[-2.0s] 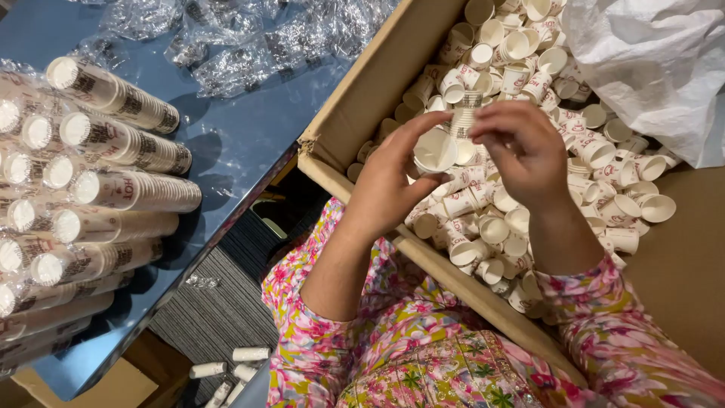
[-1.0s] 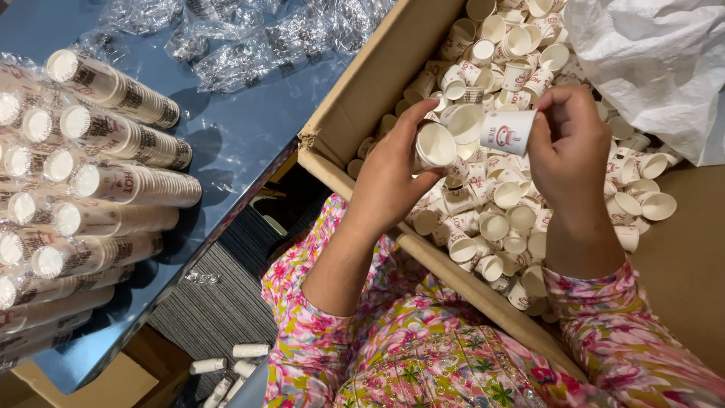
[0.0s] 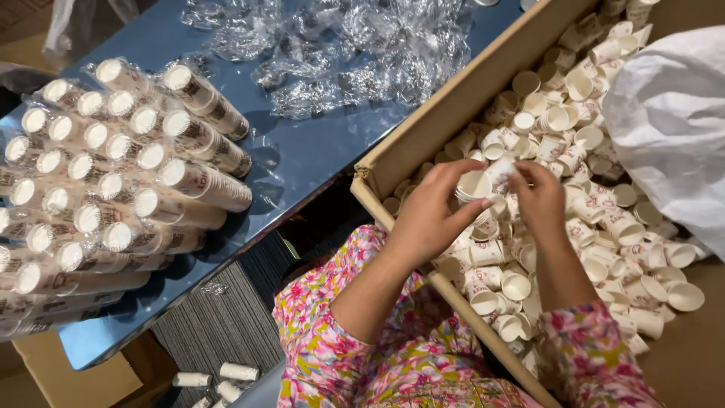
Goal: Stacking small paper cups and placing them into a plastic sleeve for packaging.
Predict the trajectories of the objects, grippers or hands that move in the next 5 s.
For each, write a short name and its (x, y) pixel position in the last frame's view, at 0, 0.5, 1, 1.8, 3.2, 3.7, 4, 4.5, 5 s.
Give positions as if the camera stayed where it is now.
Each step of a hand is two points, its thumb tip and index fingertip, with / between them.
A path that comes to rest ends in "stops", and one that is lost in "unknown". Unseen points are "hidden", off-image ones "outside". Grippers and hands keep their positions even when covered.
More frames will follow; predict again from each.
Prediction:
stack of nested paper cups: (471, 187) (474, 191) (474, 190) (482, 207) (479, 186) (474, 185) (476, 187) (487, 194) (480, 185)
small printed paper cup: (501, 172) (478, 191) hidden hidden hidden hidden hidden hidden hidden
small printed paper cup: hidden hidden hidden hidden (498, 179) (522, 157) (542, 167) (493, 189) hidden
left hand: (488, 208)/(480, 165) (485, 216)/(488, 162) (487, 214)/(484, 167) (484, 233)/(494, 165) (487, 206)/(484, 165) (485, 211)/(469, 148) (483, 213)/(472, 151) (489, 220)/(496, 168) (486, 211)/(480, 157)
right hand: (513, 176)/(513, 165) (526, 180)/(524, 163) (506, 199)/(510, 192) (524, 186)/(526, 174) (501, 190)/(506, 168) (542, 170)/(546, 168) (563, 180)/(570, 185) (497, 192)/(495, 166) (492, 198)/(495, 189)

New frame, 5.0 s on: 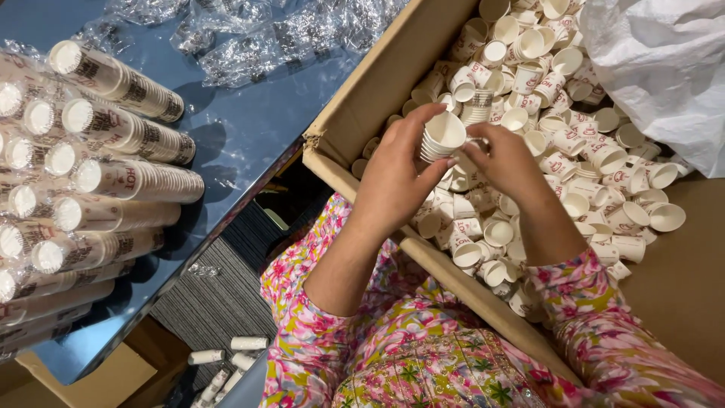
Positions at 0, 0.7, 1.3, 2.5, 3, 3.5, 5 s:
stack of nested paper cups: (442, 137) (462, 155) (451, 143) (451, 146) (449, 146) (461, 162) (464, 144)
small printed paper cup: hidden hidden hidden hidden (487, 143) (475, 159) hidden
left hand: (451, 165)/(439, 106) (460, 187)/(472, 122) (453, 173)/(454, 113) (451, 178)/(451, 115) (449, 177)/(451, 114) (463, 191)/(469, 116) (454, 179)/(455, 102)
right hand: (463, 149)/(467, 138) (489, 115)/(487, 110) (467, 148)/(476, 120) (436, 164)/(436, 143) (496, 132)/(499, 125) (484, 140)/(481, 133) (500, 147)/(513, 150)

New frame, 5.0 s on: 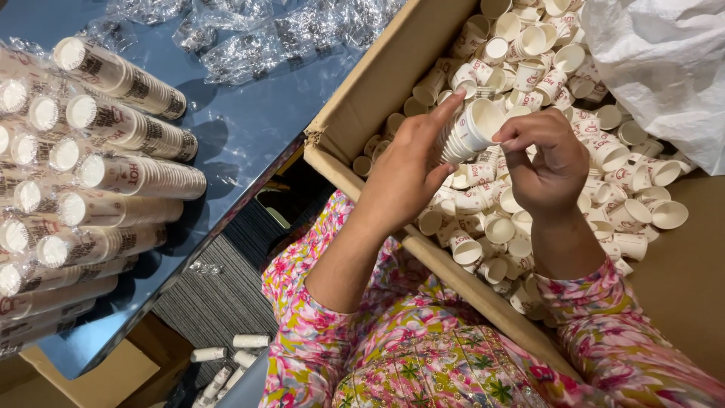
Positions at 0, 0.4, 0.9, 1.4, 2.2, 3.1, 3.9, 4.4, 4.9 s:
stack of nested paper cups: (464, 138) (467, 136) (454, 130) (456, 141) (462, 147) (450, 129) (449, 139) (411, 113) (416, 110)
small printed paper cup: hidden hidden hidden (502, 106) (471, 141) hidden hidden hidden hidden
left hand: (454, 173)/(455, 95) (450, 170)/(464, 108) (458, 170)/(444, 92) (460, 166)/(446, 105) (464, 178)/(461, 103) (445, 167)/(441, 87) (450, 168)/(442, 112) (409, 141)/(394, 88) (411, 141)/(398, 86)
right hand: (500, 141)/(514, 144) (480, 125)/(479, 114) (453, 164)/(461, 146) (519, 133)/(541, 72) (460, 167)/(463, 123) (394, 187)/(383, 157) (494, 137)/(489, 133) (370, 152)/(363, 122) (453, 144)/(455, 136)

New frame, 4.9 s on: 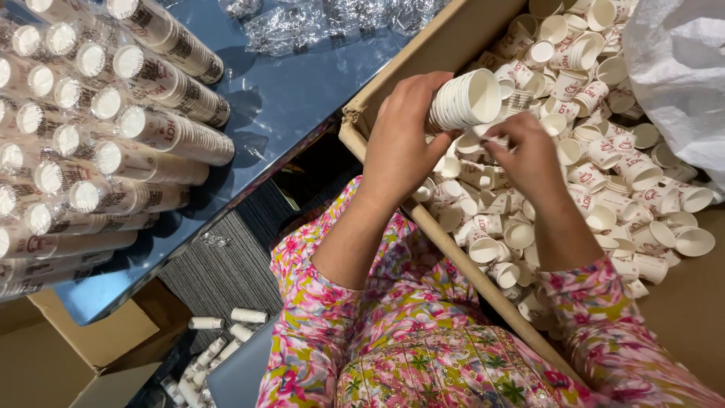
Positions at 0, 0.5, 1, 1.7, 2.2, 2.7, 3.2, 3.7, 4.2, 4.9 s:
stack of nested paper cups: (461, 102) (465, 122) (466, 108) (470, 111) (456, 109) (479, 134) (473, 113) (468, 100) (488, 118) (491, 124)
small printed paper cup: (473, 141) (484, 120) hidden hidden hidden hidden hidden hidden hidden hidden
small printed paper cup: hidden hidden hidden hidden hidden (519, 119) (485, 108) hidden hidden hidden
small printed paper cup: hidden hidden hidden hidden hidden hidden hidden (526, 108) (508, 113) hidden
left hand: (451, 134)/(447, 75) (450, 146)/(458, 97) (450, 143)/(450, 86) (444, 144)/(446, 100) (447, 137)/(438, 90) (461, 162)/(465, 109) (464, 146)/(455, 90) (458, 141)/(450, 81) (466, 156)/(472, 98) (456, 152)/(468, 98)
right hand: (486, 143)/(489, 135) (483, 150)/(483, 121) (455, 153)/(455, 148) (451, 172)/(465, 138) (434, 192)/(430, 192) (539, 134)/(535, 129) (450, 165)/(446, 155) (536, 129)/(561, 102) (514, 140)/(512, 131) (621, 108)/(649, 113)

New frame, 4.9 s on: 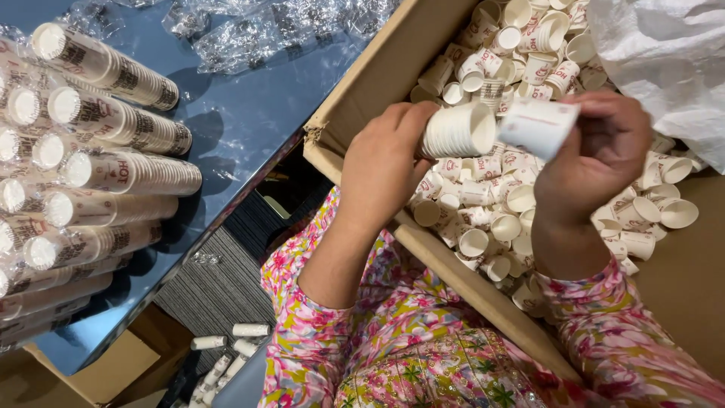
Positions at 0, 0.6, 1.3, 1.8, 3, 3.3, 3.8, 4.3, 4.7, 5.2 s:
stack of nested paper cups: (457, 130) (436, 106) (451, 115) (444, 107) (453, 125) (436, 102) (430, 97) (436, 93) (441, 93) (442, 92)
small printed paper cup: (537, 127) (455, 97) hidden hidden hidden hidden hidden hidden hidden hidden
small printed paper cup: hidden hidden (492, 92) (471, 95) hidden hidden hidden hidden hidden hidden
left hand: (425, 160)/(431, 107) (420, 143)/(410, 88) (416, 157)/(413, 104) (418, 149)/(408, 98) (414, 140)/(422, 97) (418, 133)/(403, 86) (416, 131)/(397, 85) (419, 128)/(400, 83) (422, 129)/(406, 80) (424, 129)/(405, 77)
right hand: (581, 106)/(608, 110) (418, 152)/(407, 143) (499, 122)/(496, 122) (465, 119)/(470, 96) (501, 108)/(498, 45) (433, 94)/(442, 73) (444, 156)/(441, 134) (455, 174)/(444, 143) (405, 168)/(399, 133) (408, 133)/(400, 115)

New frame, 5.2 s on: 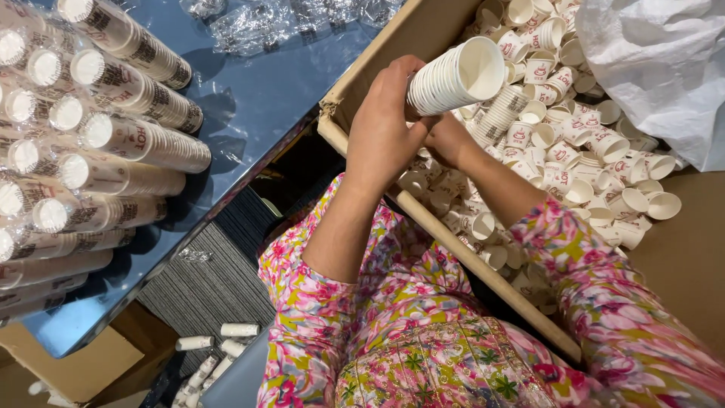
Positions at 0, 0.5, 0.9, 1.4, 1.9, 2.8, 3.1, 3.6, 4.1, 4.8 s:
stack of nested paper cups: (453, 78) (450, 79) (468, 107) (456, 108) (492, 92) (173, 165) (106, 280) outside outside outside
clear plastic sleeve: hidden hidden hidden hidden (322, 26) (241, 266) (223, 323) (225, 401) outside outside
left hand: (433, 115)/(418, 62) (431, 117)/(415, 66) (447, 148)/(441, 94) (450, 140)/(427, 99) (323, 34)/(323, 21) (268, 283)/(245, 270) (227, 322)/(201, 329) (211, 403)/(178, 400) outside/(187, 407) outside/(217, 382)
right hand: (413, 125)/(406, 108) (460, 107)/(460, 100) (513, 100)/(538, 44) (443, 155)/(519, 44) (475, 124)/(565, 44) (227, 220)/(199, 89) (191, 312)/(77, 257) outside outside outside

